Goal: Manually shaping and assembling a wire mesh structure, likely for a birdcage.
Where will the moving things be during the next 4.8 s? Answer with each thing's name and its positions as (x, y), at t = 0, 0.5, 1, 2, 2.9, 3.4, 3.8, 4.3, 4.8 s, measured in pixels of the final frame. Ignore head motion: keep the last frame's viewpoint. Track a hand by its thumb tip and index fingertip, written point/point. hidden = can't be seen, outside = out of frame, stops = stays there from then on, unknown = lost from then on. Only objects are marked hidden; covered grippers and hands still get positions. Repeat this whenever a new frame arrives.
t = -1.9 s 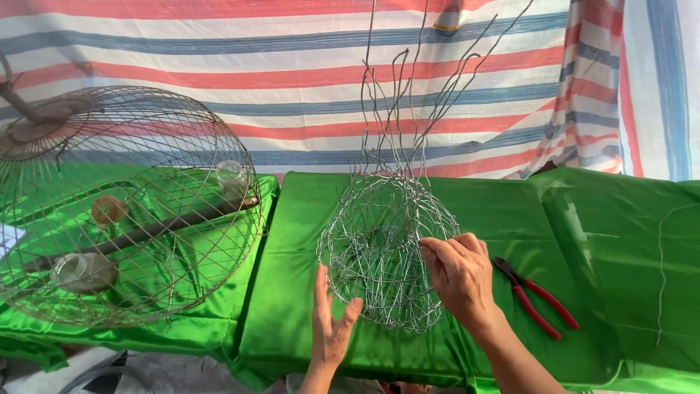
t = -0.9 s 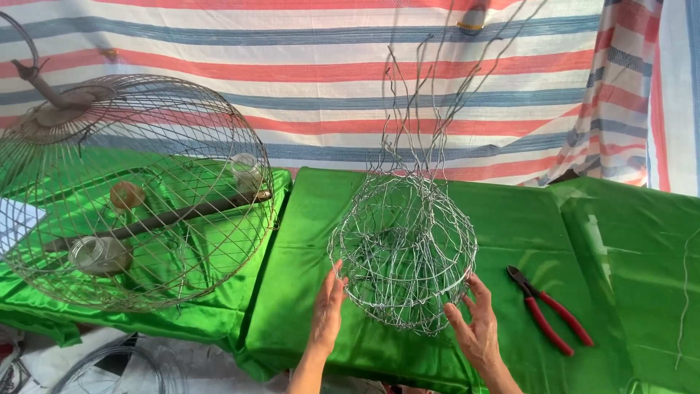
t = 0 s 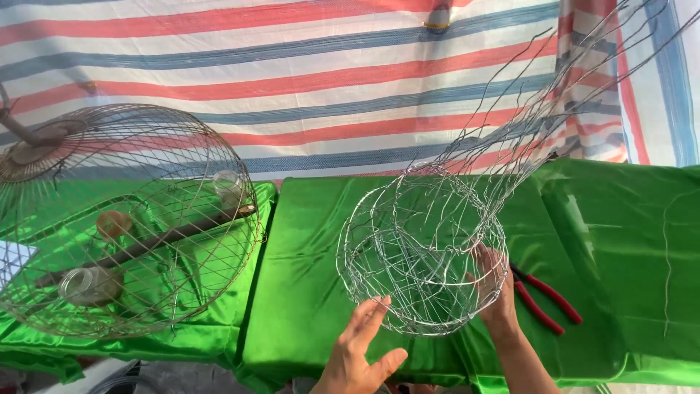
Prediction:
silver wire mesh cage frame: (422, 252) (409, 259) (413, 264) (424, 276) (427, 282) (424, 283) (423, 285) (418, 298) (415, 299)
left hand: (402, 353)/(384, 299) (380, 372)/(377, 342) (371, 283)/(366, 260) (389, 275)/(380, 267) (399, 261)/(392, 260) (394, 257)/(386, 256) (366, 263)/(351, 231) (349, 273)/(352, 243) (344, 274)/(348, 254)
right hand: (490, 260)/(483, 248) (473, 241)/(457, 244) (479, 244)/(453, 249) (479, 249)/(453, 252) (480, 248)/(452, 252) (473, 251)/(451, 251) (471, 246)/(453, 249) (454, 223)/(424, 232) (448, 225)/(424, 218)

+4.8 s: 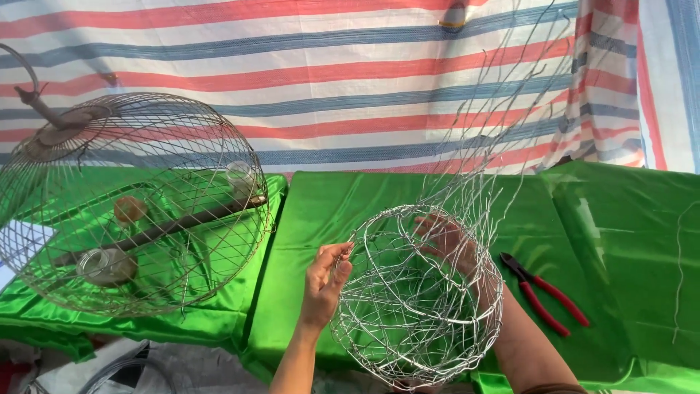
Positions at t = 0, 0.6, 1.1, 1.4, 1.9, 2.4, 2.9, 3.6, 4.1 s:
silver wire mesh cage frame: (418, 293) (422, 288) (409, 269) (395, 263) (397, 272) (410, 260) (414, 262) (419, 266) (420, 264)
left hand: (348, 264)/(353, 246) (347, 268)/(350, 250) (326, 283)/(336, 260) (325, 296)/(329, 267) (339, 310)/(338, 281) (323, 317)/(315, 280) (335, 311)/(333, 281) stops
right hand: (454, 222)/(430, 215) (510, 297)/(491, 278) (500, 276)/(474, 248) (475, 262)/(454, 235) (482, 273)/(475, 258) (473, 317)/(473, 298) (479, 315)/(475, 308) stops

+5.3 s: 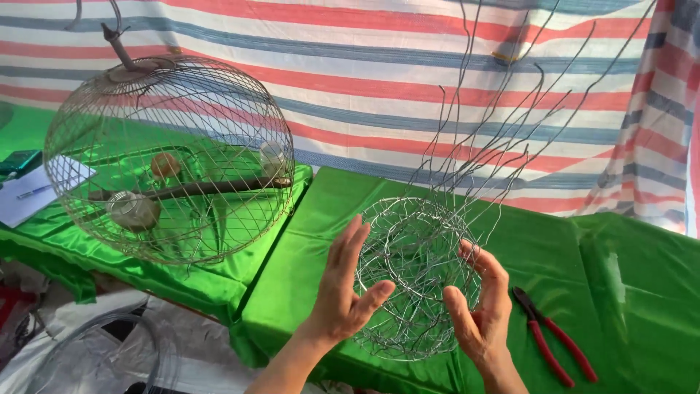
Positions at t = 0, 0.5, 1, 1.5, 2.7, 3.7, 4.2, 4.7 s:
silver wire mesh cage frame: (416, 274) (399, 276) (395, 279) (392, 284) (382, 245) (397, 263) (394, 257) (392, 260)
left hand: (389, 284)/(366, 227) (447, 239)/(391, 129) (448, 179)/(425, 196) (422, 143)/(417, 159) (428, 101)/(408, 88) (462, 122)/(450, 135) (489, 168)/(428, 85) (430, 143)/(407, 71)
right hand: (450, 293)/(474, 252) (428, 291)/(453, 248) (411, 292)/(431, 244) (450, 282)/(460, 243) (454, 267)/(468, 227) (394, 202)/(448, 136) (403, 189)/(405, 164) (392, 182)/(389, 176)

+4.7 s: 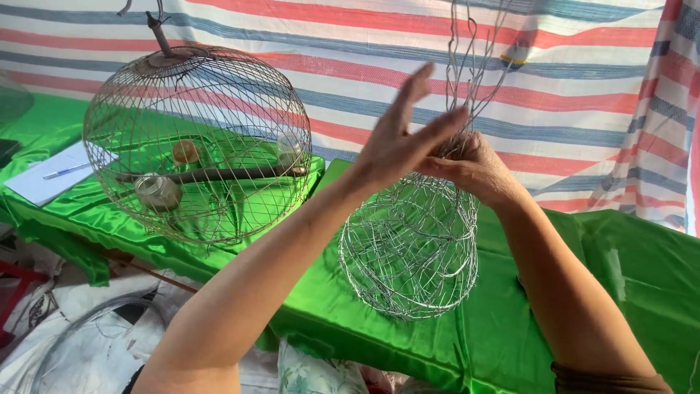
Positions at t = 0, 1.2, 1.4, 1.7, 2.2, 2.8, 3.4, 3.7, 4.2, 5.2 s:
silver wire mesh cage frame: (409, 241) (411, 248) (410, 252) (412, 252) (416, 255) (405, 248) (404, 247) (405, 246) (397, 240) (389, 219)
left hand: (461, 120)/(435, 61) (457, 213)/(433, 155) (458, 207)/(435, 148) (467, 189)/(465, 144) (460, 158)/(461, 161) (445, 141)/(445, 158) (441, 142)/(442, 150) (438, 144)/(440, 156) (413, 125)/(409, 154) (432, 129)/(419, 158)
right hand: (415, 163)/(412, 159) (410, 147)/(412, 167) (401, 162)/(405, 168) (411, 140)/(422, 96) (404, 153)/(404, 119) (469, 170)/(467, 156) (444, 192)/(440, 166) (444, 201)/(442, 168) (458, 205)/(458, 180) (438, 60)/(381, 47)

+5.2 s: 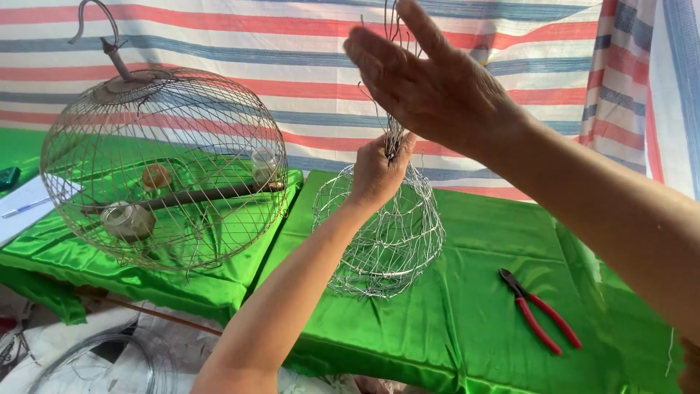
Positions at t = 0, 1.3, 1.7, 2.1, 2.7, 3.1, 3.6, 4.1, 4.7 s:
silver wire mesh cage frame: (378, 228) (360, 226) (366, 220) (363, 220) (363, 219) (364, 219) (377, 222) (392, 229) (407, 247)
left hand: (413, 136)/(402, 165) (385, 151)/(345, 112) (358, 175)/(326, 141) (373, 236)/(359, 212) (363, 235)/(341, 202) (326, 242)/(307, 224) (343, 255)/(327, 231) (381, 286)/(360, 253) (365, 280)/(352, 255)
right hand: (413, 70)/(357, 61) (385, 241)/(384, 225) (392, 240)/(391, 224) (388, 241)/(387, 226) (392, 242)/(391, 226) (409, 240)/(416, 223) (421, 255)/(414, 245) (456, 249)/(449, 251) (472, 247)/(464, 239)

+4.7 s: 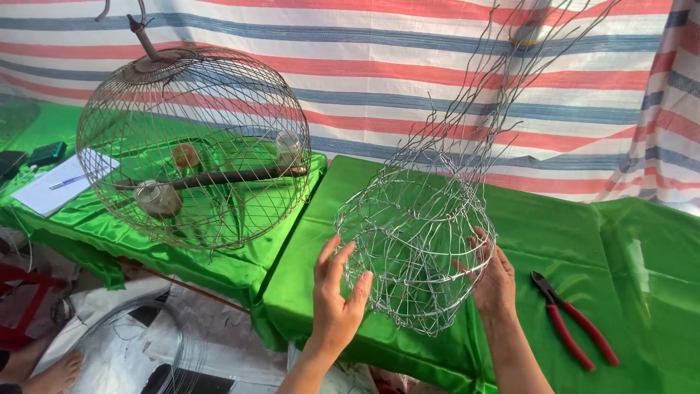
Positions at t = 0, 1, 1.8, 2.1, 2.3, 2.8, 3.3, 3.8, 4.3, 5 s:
silver wire mesh cage frame: (416, 241) (439, 242) (442, 247) (441, 248) (439, 247) (441, 252) (422, 234) (413, 227) (414, 223) (425, 224)
left hand: (367, 273)/(356, 246) (424, 302)/(423, 276) (401, 275)/(360, 237) (364, 252)/(351, 233) (363, 241)/(356, 233) (358, 247)/(367, 262) (329, 244)/(336, 228) (331, 248)/(337, 243) (345, 248)/(353, 246) (376, 254)/(374, 257)
right hand: (487, 245)/(480, 236) (494, 246)/(481, 256) (497, 247)/(481, 255) (494, 247)/(483, 257) (486, 251)/(483, 262) (495, 247)/(483, 257) (482, 249)/(455, 239) (479, 257)/(465, 232) (476, 255)/(460, 238) (477, 254)/(465, 240)

